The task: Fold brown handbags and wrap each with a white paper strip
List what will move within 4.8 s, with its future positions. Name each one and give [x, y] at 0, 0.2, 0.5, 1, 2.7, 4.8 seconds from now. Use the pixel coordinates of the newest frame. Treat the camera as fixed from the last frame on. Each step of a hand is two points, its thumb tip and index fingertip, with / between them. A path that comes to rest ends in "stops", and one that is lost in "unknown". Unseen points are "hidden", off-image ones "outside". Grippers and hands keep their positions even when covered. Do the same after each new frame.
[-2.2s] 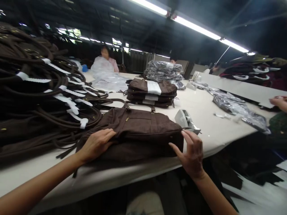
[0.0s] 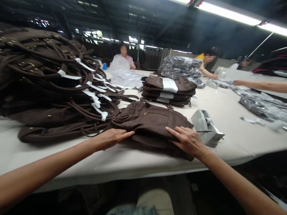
brown handbag: [150, 128] [150, 131] [149, 132] [152, 134] [149, 129] [150, 135]
left hand: [124, 138]/[131, 132] [124, 145]/[130, 135] [120, 152]/[128, 149] [123, 144]/[135, 139] unknown
right hand: [174, 139]/[167, 127] [176, 144]/[163, 141] [177, 148]/[166, 146] [176, 148]/[168, 143] [189, 149]/[186, 151] unknown

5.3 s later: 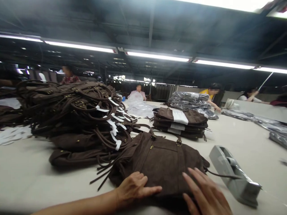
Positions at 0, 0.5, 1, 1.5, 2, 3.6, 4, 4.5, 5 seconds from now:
brown handbag: [161, 168] [159, 166] [160, 168] [161, 173] [159, 163] [157, 162] [160, 170] [165, 169] [161, 168]
left hand: [148, 186]/[163, 188] [142, 189]/[150, 174] [129, 194]/[141, 175] [128, 181]/[132, 173] [159, 172]/[163, 170] [131, 153]/[131, 153] [129, 150]/[130, 149] [131, 146]/[135, 146] [135, 159]/[135, 149]

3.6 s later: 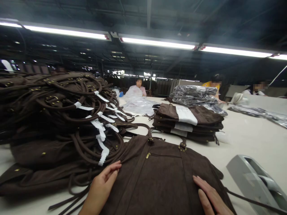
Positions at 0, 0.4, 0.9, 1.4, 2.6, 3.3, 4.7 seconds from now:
brown handbag: [159, 182] [163, 206] [173, 210] [165, 192] [164, 187] [166, 197] [184, 214]
left hand: [121, 168]/[122, 166] [115, 169]/[119, 165] [116, 167]/[124, 164] [128, 175]/[129, 159] [128, 176]/[130, 160] [121, 178]/[126, 165] [186, 168]/[181, 156]
right hand: [201, 195]/[195, 177] [191, 197]/[186, 186] [136, 210]/[138, 186] [134, 210]/[137, 183] outside/[133, 188] outside/[159, 197] outside

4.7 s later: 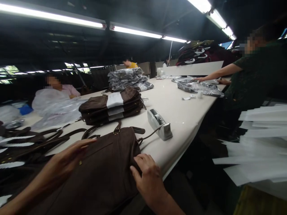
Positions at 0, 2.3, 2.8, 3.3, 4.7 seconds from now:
brown handbag: [92, 179] [84, 173] [103, 163] [104, 162] [116, 155]
right hand: [133, 167]/[131, 163] [105, 165]/[113, 165] [142, 139]/[143, 138] [133, 146]/[131, 150] [152, 147]/[151, 150]

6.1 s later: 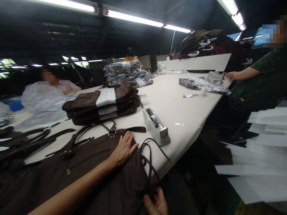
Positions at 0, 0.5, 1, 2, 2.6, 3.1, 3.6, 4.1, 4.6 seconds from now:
brown handbag: [85, 178] [72, 194] [74, 191] [78, 189] outside outside [48, 209] outside [51, 213]
left hand: [138, 144]/[134, 135] [137, 144]/[133, 132] [128, 135]/[124, 127] [116, 150]/[113, 139] [82, 200]/[92, 175] unknown

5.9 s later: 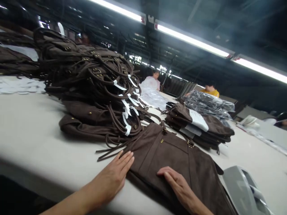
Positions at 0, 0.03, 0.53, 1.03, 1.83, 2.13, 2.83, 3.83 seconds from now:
brown handbag: [173, 167] [173, 166] [166, 160] [160, 159] [162, 161] [162, 159] [159, 157] [169, 165]
left hand: [123, 171]/[137, 161] [125, 169]/[136, 161] [129, 153]/[130, 146] [131, 153]/[132, 154] [127, 150]/[126, 161] [133, 155]/[132, 155] [126, 146]/[129, 138] [130, 174]/[143, 167]
right hand: [164, 174]/[157, 176] [162, 170]/[156, 170] [143, 134]/[140, 133] unknown

